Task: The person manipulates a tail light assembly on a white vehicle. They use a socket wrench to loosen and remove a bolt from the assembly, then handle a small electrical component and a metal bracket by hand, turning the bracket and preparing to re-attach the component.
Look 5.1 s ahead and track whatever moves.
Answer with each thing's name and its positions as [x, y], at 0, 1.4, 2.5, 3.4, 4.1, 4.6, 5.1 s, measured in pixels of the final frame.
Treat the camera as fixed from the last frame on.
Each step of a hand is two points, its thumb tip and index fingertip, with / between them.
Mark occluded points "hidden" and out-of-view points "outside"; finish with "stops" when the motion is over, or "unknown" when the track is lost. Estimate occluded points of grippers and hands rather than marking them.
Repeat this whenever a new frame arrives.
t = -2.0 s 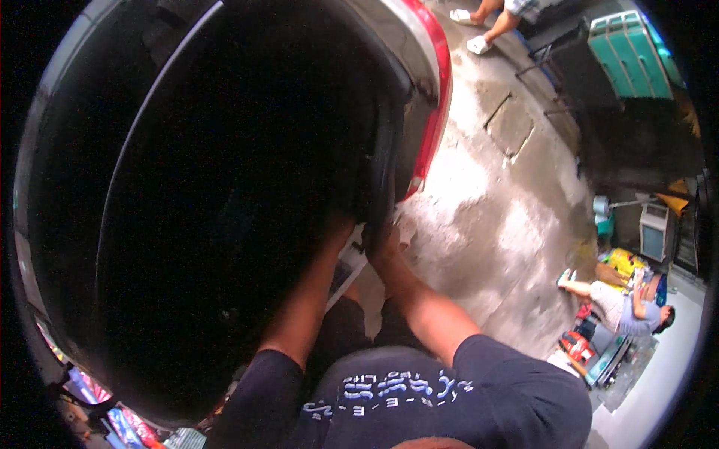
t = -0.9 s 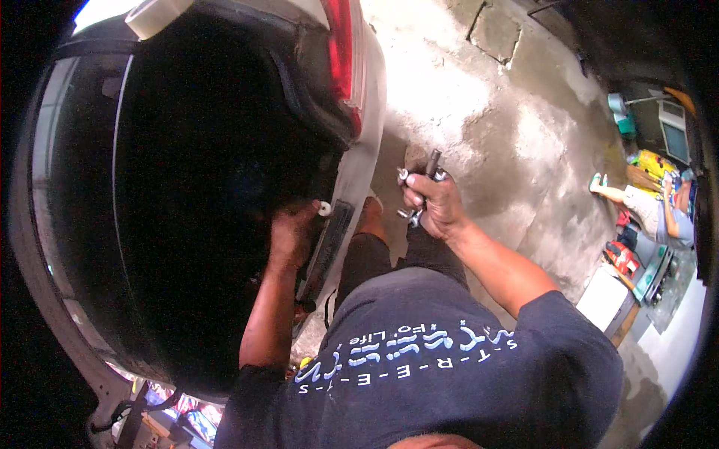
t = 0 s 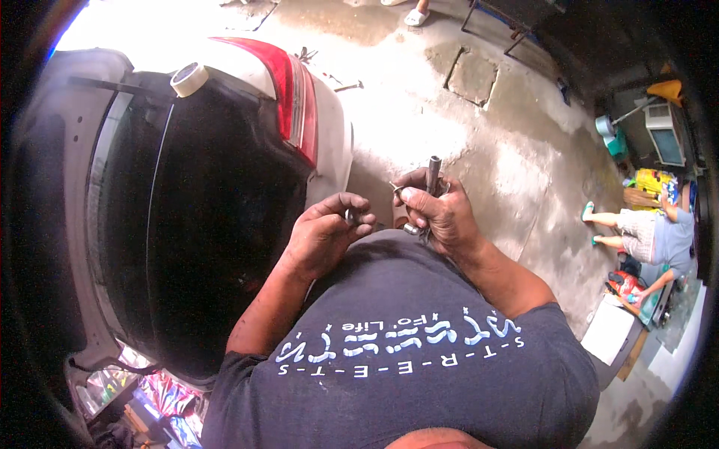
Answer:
L-shaped socket wrench: [433, 178] [438, 181] [439, 185] [433, 185] [437, 174] [448, 125] [443, 46]
small metal bolt: [397, 189] [405, 192] [411, 187] [399, 196] [400, 187] [402, 136] [388, 57]
small silver spanner: [413, 230] [456, 187] [455, 192] [450, 194] [451, 182] [462, 134] [467, 58]
small white washer: [349, 214] [413, 194] hidden [405, 198] [405, 188] [408, 143] [350, 92]
left hand: [347, 219]/[357, 200] [391, 192]/[389, 180] [403, 191]/[398, 182] [394, 200]/[388, 188] [392, 186]/[393, 182] [371, 161]/[362, 140] [352, 109]/[345, 93]
right hand: [406, 192]/[400, 182] [426, 197]/[423, 185] [429, 192]/[433, 186] [412, 194]/[418, 204] [412, 186]/[410, 190] [413, 142]/[416, 138] [405, 64]/[408, 53]

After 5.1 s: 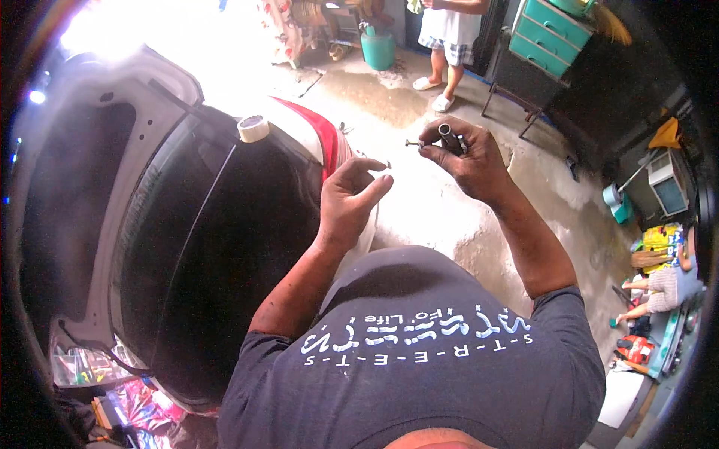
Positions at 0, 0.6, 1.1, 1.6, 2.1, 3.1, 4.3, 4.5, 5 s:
L-shaped socket wrench: [448, 137] [430, 159] [435, 189] [435, 195] [434, 208] [430, 206] [415, 265] [413, 275] [423, 255]
small metal bolt: [415, 144] [395, 169] [400, 183] [400, 190] [398, 193] [396, 201] [392, 253] [394, 256] [398, 248]
small silver spanner: [463, 145] [445, 163] [451, 186] [451, 192] [451, 203] [445, 201] [428, 259] [429, 257] [435, 251]
small white washer: [389, 165] hidden hidden hidden hidden hidden hidden hidden [404, 248]
left hand: [389, 176]/[385, 165] [390, 172]/[392, 166] [391, 186]/[390, 183] [391, 193]/[393, 185] [392, 194]/[392, 195] [382, 187]/[391, 201] [388, 241]/[384, 254] [387, 239]/[384, 262] [376, 232]/[383, 247]
right hand: [424, 149]/[427, 142] [409, 170]/[411, 161] [416, 185]/[411, 173] [416, 195]/[412, 182] [419, 194]/[411, 184] [409, 208]/[408, 194] [402, 256]/[407, 252] [406, 262]/[409, 255] [408, 252]/[409, 245]

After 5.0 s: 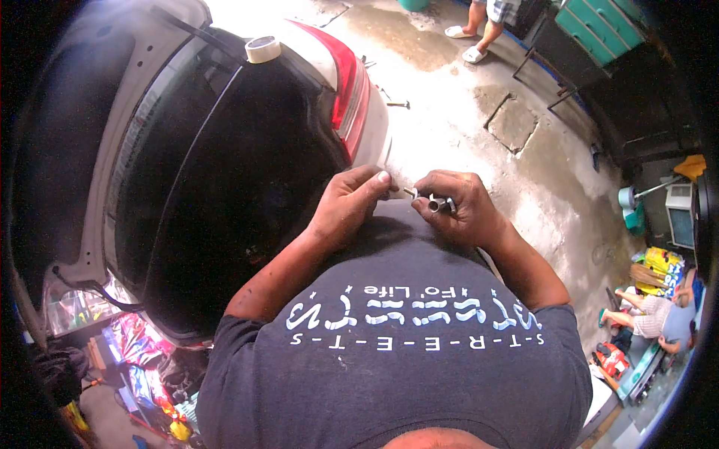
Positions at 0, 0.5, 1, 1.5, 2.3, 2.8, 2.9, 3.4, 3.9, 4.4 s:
L-shaped socket wrench: [437, 205] [436, 200] [424, 204] [424, 199] [416, 207] [424, 203] [429, 194] [431, 194] [440, 189] [464, 172]
small metal bolt: [409, 192] [405, 190] [399, 193] [396, 191] [394, 196] [397, 200] [398, 203] [400, 195] [406, 193] [426, 174]
small silver spanner: [451, 204] [450, 203] [442, 205] [440, 202] [433, 208] [440, 208] [443, 202] [448, 200] [455, 196] [474, 180]
small white washer: [416, 193] [412, 192] [404, 194] [401, 193] [398, 198] [401, 202] [402, 204] [406, 198] [413, 196] [432, 176]
left hand: [386, 170]/[391, 188] [398, 194]/[396, 180] [395, 197]/[391, 182] [391, 194]/[389, 185] [390, 200]/[388, 192] [391, 207]/[390, 196] [390, 208]/[389, 197] [391, 199]/[388, 195] [393, 202]/[391, 184] outside
right hand: [420, 199]/[422, 191] [417, 200]/[420, 192] [412, 205]/[416, 194] [408, 198]/[411, 194] [411, 205]/[407, 195] [409, 208]/[409, 204] [410, 206]/[416, 211] [411, 201]/[419, 202] [417, 198]/[418, 198] [436, 178]/[432, 183]

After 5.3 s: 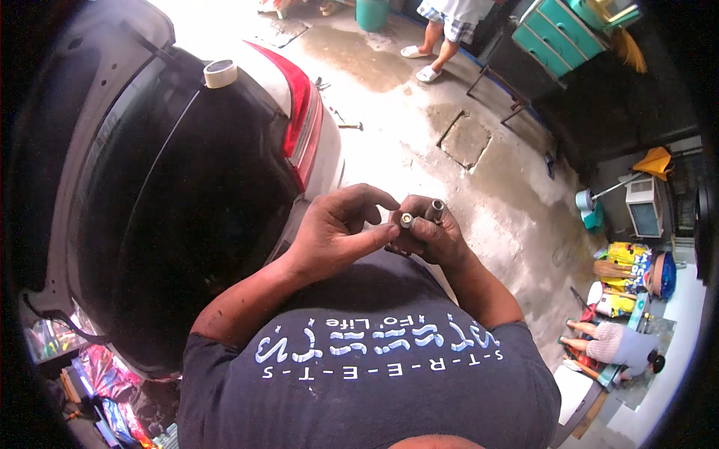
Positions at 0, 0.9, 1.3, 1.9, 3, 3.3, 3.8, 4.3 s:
L-shaped socket wrench: [437, 210] [424, 186] [419, 194] [345, 217] [309, 242] stops
small metal bolt: [406, 220] [399, 190] [424, 154] [448, 148] [354, 192] [348, 191] [349, 195] [342, 189]
small silver spanner: hidden [392, 242] [402, 219] [429, 191] [385, 205] [386, 201] [387, 197] [388, 192]
left hand: [392, 230]/[390, 211] [376, 219]/[365, 182] [377, 225]/[372, 218] [320, 218]/[324, 209] [336, 167]/[347, 181] [333, 166]/[345, 184] [339, 170]/[349, 189] [335, 176]/[341, 184]
right hand: [416, 217]/[398, 222] [407, 189]/[394, 196] [435, 156]/[415, 162] [448, 153]/[435, 158] [367, 198]/[370, 188] [365, 197]/[366, 188] [363, 203]/[368, 195] [368, 198]/[364, 186]

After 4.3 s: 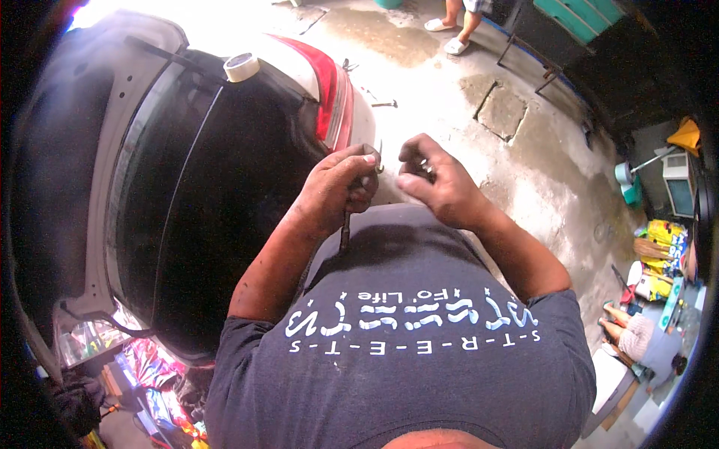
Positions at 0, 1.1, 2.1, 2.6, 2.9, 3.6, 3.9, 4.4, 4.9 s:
L-shaped socket wrench: [346, 224] [344, 227] [352, 222] [357, 209] hidden hidden hidden [383, 168] hidden
small metal bolt: [379, 168] [374, 166] [364, 152] [349, 146] [339, 142] hidden hidden hidden hidden
small silver spanner: [427, 169] [388, 159] [378, 149] [369, 154] [376, 153] [431, 187] [448, 198] [470, 213] [470, 213]
left hand: [371, 156]/[377, 163] [362, 154]/[372, 159] [351, 142]/[363, 148] [344, 128]/[345, 128] [347, 132]/[339, 128] [395, 214]/[394, 205] [360, 212]/[358, 217] [403, 172]/[394, 178] [368, 254]/[358, 260]
right hand: [407, 176]/[401, 164] [394, 162]/[392, 157] [382, 167]/[383, 151] [381, 191]/[370, 151] [384, 180]/[373, 146] [410, 189]/[407, 182] [459, 168]/[453, 167] [483, 234]/[483, 235] [472, 245]/[473, 251]

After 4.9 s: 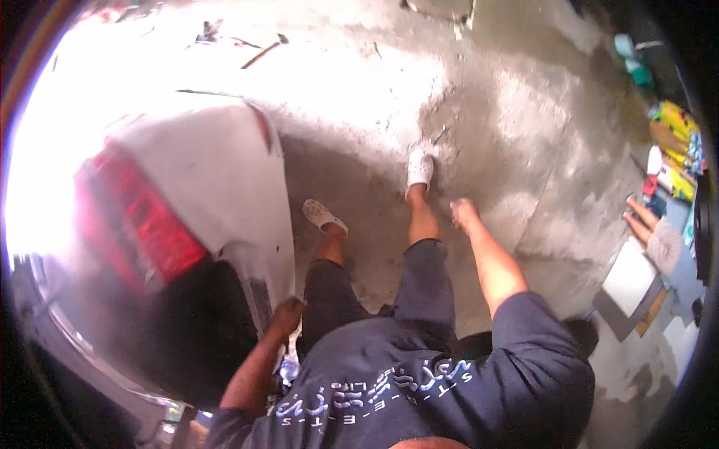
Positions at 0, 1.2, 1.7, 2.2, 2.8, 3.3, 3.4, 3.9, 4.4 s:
small silver spanner: [440, 134] [423, 164] outside outside [234, 446] [227, 441] [218, 440] outside outside
left hand: [309, 298]/[304, 300] [331, 286]/[328, 290] outside outside outside [204, 436]/[195, 428] [205, 439]/[196, 429] outside/[241, 434] outside
right hand: [447, 195]/[451, 201] [422, 160]/[421, 157] outside outside outside outside/[237, 446] outside/[233, 445] outside outside

